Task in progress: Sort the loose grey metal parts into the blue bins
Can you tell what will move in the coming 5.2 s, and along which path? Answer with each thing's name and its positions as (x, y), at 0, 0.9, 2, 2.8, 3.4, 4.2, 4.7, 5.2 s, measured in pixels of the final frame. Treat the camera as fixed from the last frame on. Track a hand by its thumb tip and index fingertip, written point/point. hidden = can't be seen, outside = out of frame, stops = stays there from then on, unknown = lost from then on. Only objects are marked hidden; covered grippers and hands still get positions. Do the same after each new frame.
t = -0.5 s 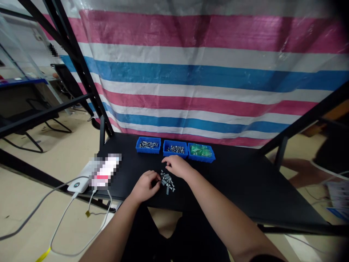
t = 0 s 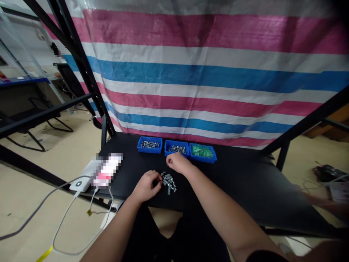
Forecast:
left hand: (160, 182)/(162, 182) (158, 178)/(165, 170) (161, 177)/(166, 175) (161, 180)/(166, 178) stops
right hand: (171, 163)/(168, 164) (176, 158)/(176, 154) (185, 181)/(181, 181) (181, 181)/(180, 180) (177, 183)/(174, 182) (179, 164)/(177, 159) (177, 173)/(175, 172) (179, 191)/(179, 187)

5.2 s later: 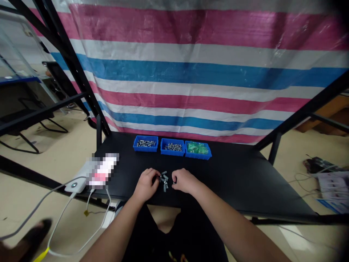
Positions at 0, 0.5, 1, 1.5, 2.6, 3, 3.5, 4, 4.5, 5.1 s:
left hand: (156, 179)/(160, 178) (156, 179)/(160, 178) (157, 179)/(160, 178) (157, 179)/(160, 178) (156, 180)/(160, 178) (155, 179)/(159, 177) (152, 178)/(157, 176) (163, 188)/(165, 179) (162, 186)/(164, 176) (159, 184)/(162, 175)
right hand: (175, 189)/(175, 185) (173, 164)/(173, 163) (170, 181)/(164, 181) (172, 179)/(170, 178) (162, 162)/(159, 159) (164, 168)/(160, 167) (166, 183)/(164, 182) (175, 175)/(174, 175) (175, 174)/(175, 169) (170, 174)/(167, 169)

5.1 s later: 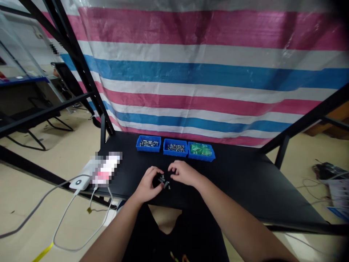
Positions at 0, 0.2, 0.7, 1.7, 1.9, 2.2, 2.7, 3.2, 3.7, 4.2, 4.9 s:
left hand: (161, 184)/(164, 175) (160, 183)/(163, 174) (163, 188)/(166, 178) (164, 187)/(165, 173) (163, 186)/(162, 175) (157, 190)/(156, 183) (153, 183)/(151, 177) (153, 184)/(153, 179) (153, 184)/(154, 181) (152, 184)/(154, 182) (151, 182)/(153, 181)
right hand: (172, 175)/(169, 169) (169, 187)/(166, 184) (174, 176)/(173, 177) (172, 160)/(172, 157) (168, 176)/(166, 175) (167, 189)/(164, 187) (165, 176)/(164, 173) (169, 167)/(168, 167) (168, 165)/(168, 162) (168, 180)/(167, 177) (166, 180)/(164, 179)

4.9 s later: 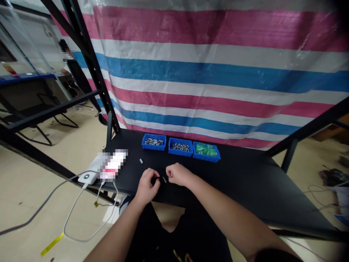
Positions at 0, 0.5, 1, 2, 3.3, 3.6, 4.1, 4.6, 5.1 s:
blue bin of small silver screws: (181, 147) (181, 147) (181, 147) (181, 147) (181, 147) (181, 147) (181, 147) (181, 146) (182, 154)
left hand: (157, 179)/(159, 178) (157, 182)/(155, 183) (154, 182)/(148, 186) (158, 183)/(154, 186) (141, 173)/(137, 166) (137, 179)/(141, 174) (155, 149)/(158, 144) (152, 159)/(152, 153) (150, 153)/(147, 145)
right hand: (171, 179)/(170, 178) (156, 162)/(152, 158) (146, 164)/(143, 165) (173, 155)/(175, 150) (185, 165)/(183, 165) (189, 163)/(186, 159) (185, 167)/(183, 167) (182, 152)/(182, 145) (184, 163)/(183, 161)

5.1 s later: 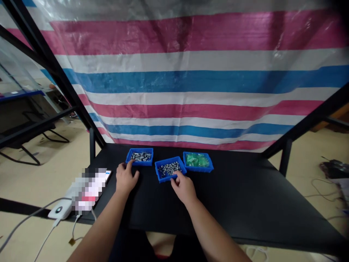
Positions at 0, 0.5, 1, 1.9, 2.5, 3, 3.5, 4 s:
blue bin for grey cylindrical parts: (140, 156) (143, 174) (141, 169) (142, 171) (138, 164) (146, 168) (156, 174) (155, 174)
blue bin of small silver screws: (171, 169) (172, 164) (173, 162) (174, 166) (169, 156) stops
heap of grey cylindrical parts: (141, 156) (145, 173) (142, 169) (142, 172) (137, 166) (144, 171) (158, 184) (159, 189)
left hand: (136, 170)/(133, 161) (136, 170)/(133, 167) (136, 168)/(130, 166) (129, 172)/(128, 175) (127, 168)/(125, 171) (136, 180)/(131, 181) (147, 193)/(139, 179) (146, 191)/(142, 177)
right hand: (173, 179)/(172, 176) (176, 171)/(177, 169) (177, 170)/(179, 166) (177, 172)/(179, 171) (167, 182)/(166, 167) (158, 194)/(168, 164) (154, 195)/(173, 165) (154, 195)/(173, 165)

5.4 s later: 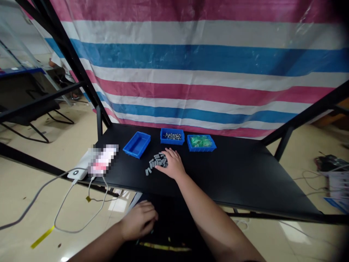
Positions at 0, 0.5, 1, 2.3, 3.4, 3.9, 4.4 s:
blue bin of small silver screws: (172, 136) (172, 136) (172, 136) (172, 136) (170, 143) (171, 144) hidden
heap of grey cylindrical parts: (156, 162) (157, 162) (157, 162) (169, 159) stops
left hand: (151, 217)/(157, 220) (166, 217)/(167, 198) (167, 201)/(174, 192) (167, 163)/(163, 148) (167, 159)/(156, 140) (170, 170)/(159, 141) (169, 169)/(162, 143)
right hand: (157, 167)/(161, 153) (157, 167)/(162, 153) (157, 167)/(161, 154) (177, 149)/(178, 142) (176, 150)/(177, 152) (179, 147)/(182, 149) unknown

